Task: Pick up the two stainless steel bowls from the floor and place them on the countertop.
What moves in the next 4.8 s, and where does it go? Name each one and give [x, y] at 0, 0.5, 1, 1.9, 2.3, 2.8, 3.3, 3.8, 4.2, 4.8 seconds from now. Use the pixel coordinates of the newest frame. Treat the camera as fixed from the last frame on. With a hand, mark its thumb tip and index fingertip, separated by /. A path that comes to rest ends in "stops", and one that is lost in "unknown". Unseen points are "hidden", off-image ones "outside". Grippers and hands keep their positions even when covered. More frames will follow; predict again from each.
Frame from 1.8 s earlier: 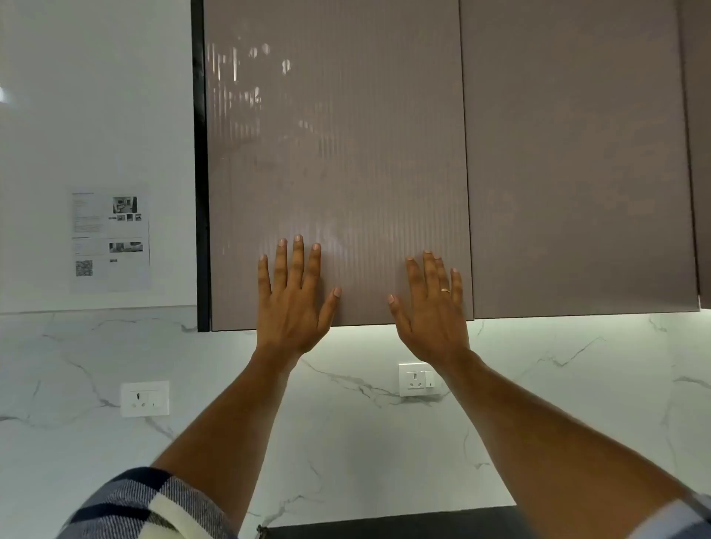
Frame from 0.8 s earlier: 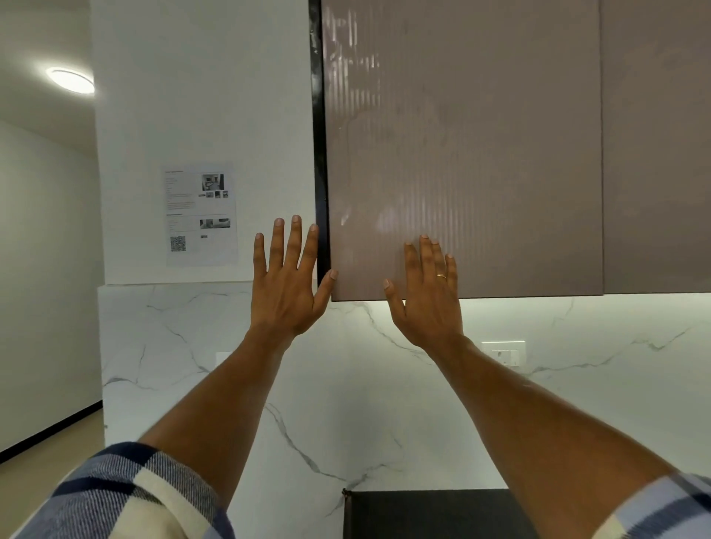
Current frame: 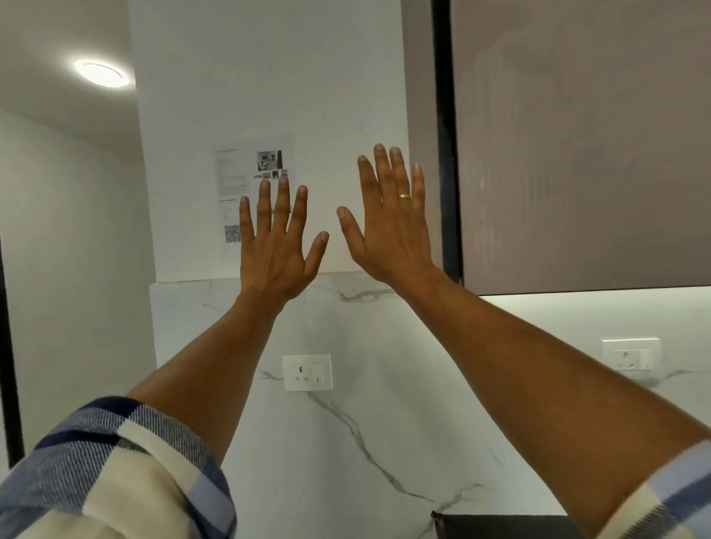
left hand: [325, 232]/[296, 186] [303, 338]/[289, 303] outside/[312, 535] outside outside outside outside outside outside outside
right hand: [340, 208]/[365, 158] [329, 343]/[350, 310] outside outside outside outside outside outside outside outside

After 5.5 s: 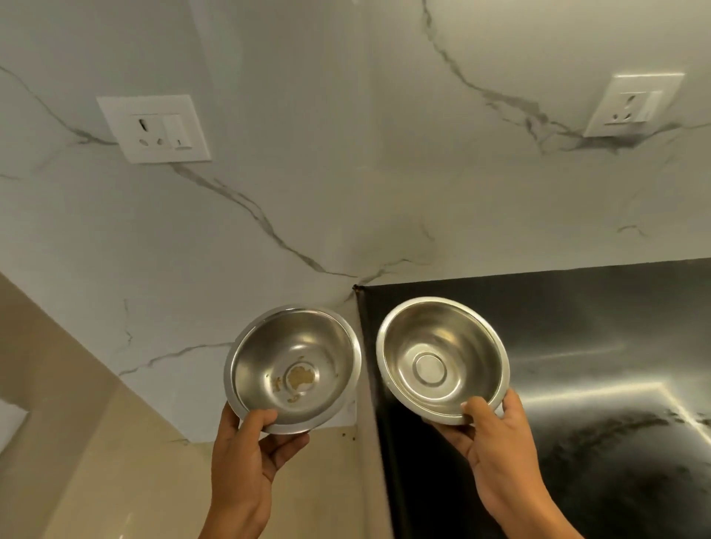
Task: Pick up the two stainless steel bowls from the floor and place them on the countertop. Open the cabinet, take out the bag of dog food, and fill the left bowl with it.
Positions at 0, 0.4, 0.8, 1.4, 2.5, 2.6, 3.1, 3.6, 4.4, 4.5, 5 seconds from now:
stainless steel bowl: [293, 369] [466, 390] [534, 400] [550, 402] [609, 400] [609, 400] hidden hidden hidden hidden hidden
stainless steel bowl: [442, 360] [627, 383] [703, 401] [665, 383] outside outside hidden hidden hidden hidden hidden
left hand: [284, 415]/[278, 386] [456, 437]/[437, 403] [527, 439]/[497, 406] [548, 438]/[515, 415] [606, 384]/[545, 339] [623, 374]/[565, 323] unknown
right hand: [472, 403]/[484, 368] [665, 429]/[662, 390] outside [690, 421]/[689, 395] [686, 396]/[688, 347] [705, 387]/[708, 335] unknown

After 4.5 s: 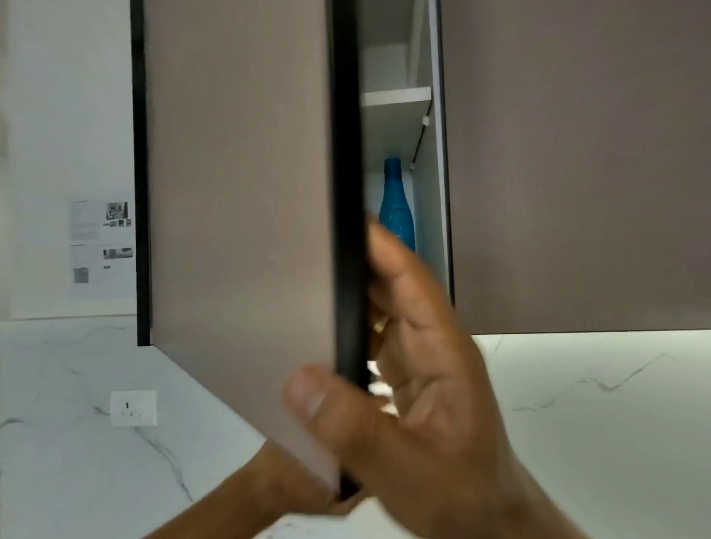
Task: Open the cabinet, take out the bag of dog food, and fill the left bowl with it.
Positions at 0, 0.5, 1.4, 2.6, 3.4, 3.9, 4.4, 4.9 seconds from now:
brown ribbed cabinet door: [230, 186] [42, 175] stops

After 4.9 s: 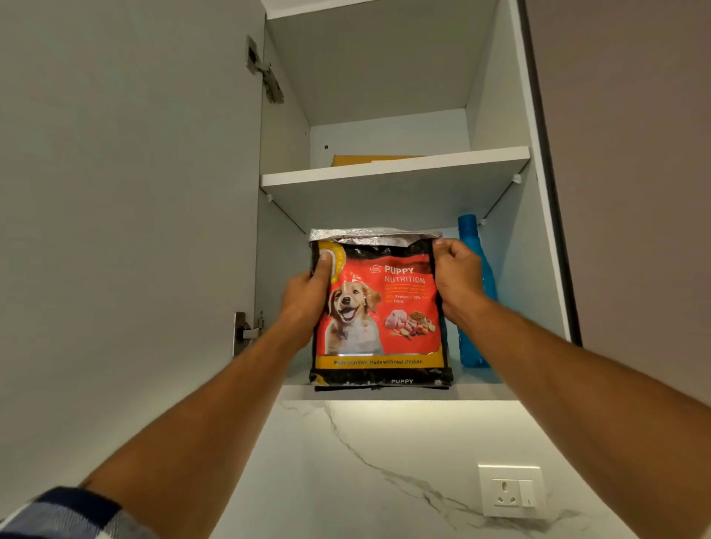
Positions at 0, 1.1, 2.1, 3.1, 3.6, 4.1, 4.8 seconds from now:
red and black dog food bag: [379, 310] [383, 308] [425, 335] outside outside outside outside
left hand: [329, 254]/[340, 280] [354, 306]/[342, 308] [431, 393]/[367, 321] outside outside outside outside
right hand: [440, 238]/[429, 250] [426, 287]/[412, 305] [495, 301]/[461, 318] outside outside outside outside

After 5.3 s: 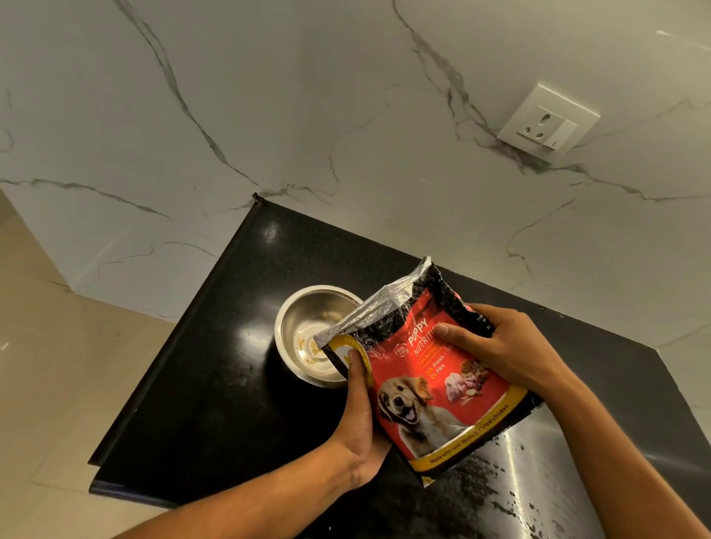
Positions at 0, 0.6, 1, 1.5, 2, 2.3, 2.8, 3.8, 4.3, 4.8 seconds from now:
red and black dog food bag: [430, 369] [433, 375] [434, 373] [431, 376] [434, 378] [435, 380] [437, 383] [453, 393] [438, 391] [421, 367]
left hand: [365, 348]/[418, 364] [361, 360]/[423, 376] [360, 357]/[425, 374] [362, 364]/[428, 380] [364, 366]/[430, 381] [364, 366]/[430, 381] [363, 368]/[436, 385] [385, 372]/[444, 390] [365, 378]/[435, 394] [351, 356]/[418, 368]
right hand: [442, 329]/[447, 307] [443, 332]/[445, 307] [444, 329]/[445, 307] [440, 331]/[441, 307] [440, 329]/[441, 310] [441, 332]/[441, 311] [445, 333]/[447, 320] [459, 342]/[458, 328] [442, 339]/[440, 326] [425, 316]/[425, 304]

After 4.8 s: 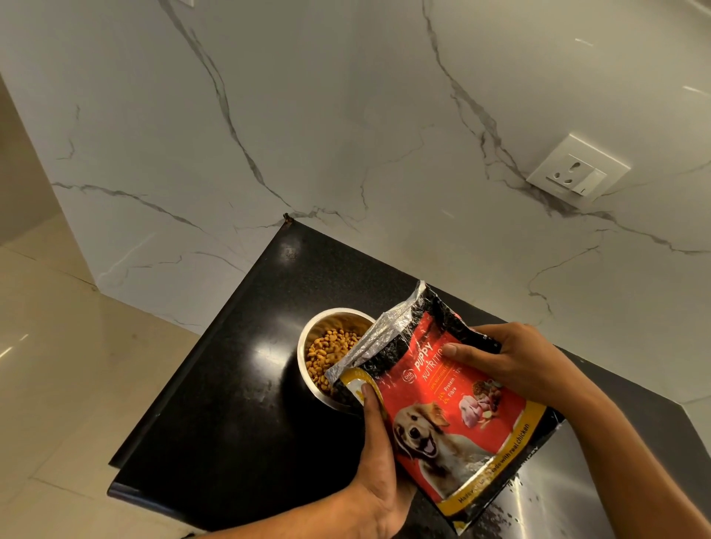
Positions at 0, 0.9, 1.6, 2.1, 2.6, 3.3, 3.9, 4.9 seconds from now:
red and black dog food bag: [443, 401] [443, 380] [450, 383] [450, 388] [470, 409] [483, 427] [476, 421] [472, 421]
left hand: [374, 383]/[437, 401] [377, 368]/[431, 379] [385, 372]/[437, 379] [384, 381]/[432, 384] [401, 393]/[452, 404] [412, 410]/[465, 421] [407, 401]/[464, 414] [441, 376]/[421, 372]
right hand: [452, 350]/[451, 337] [449, 331]/[453, 330] [456, 328]/[458, 327] [457, 338]/[454, 327] [483, 360]/[479, 350] [496, 376]/[487, 360] [488, 365]/[481, 353] [526, 398]/[517, 406]

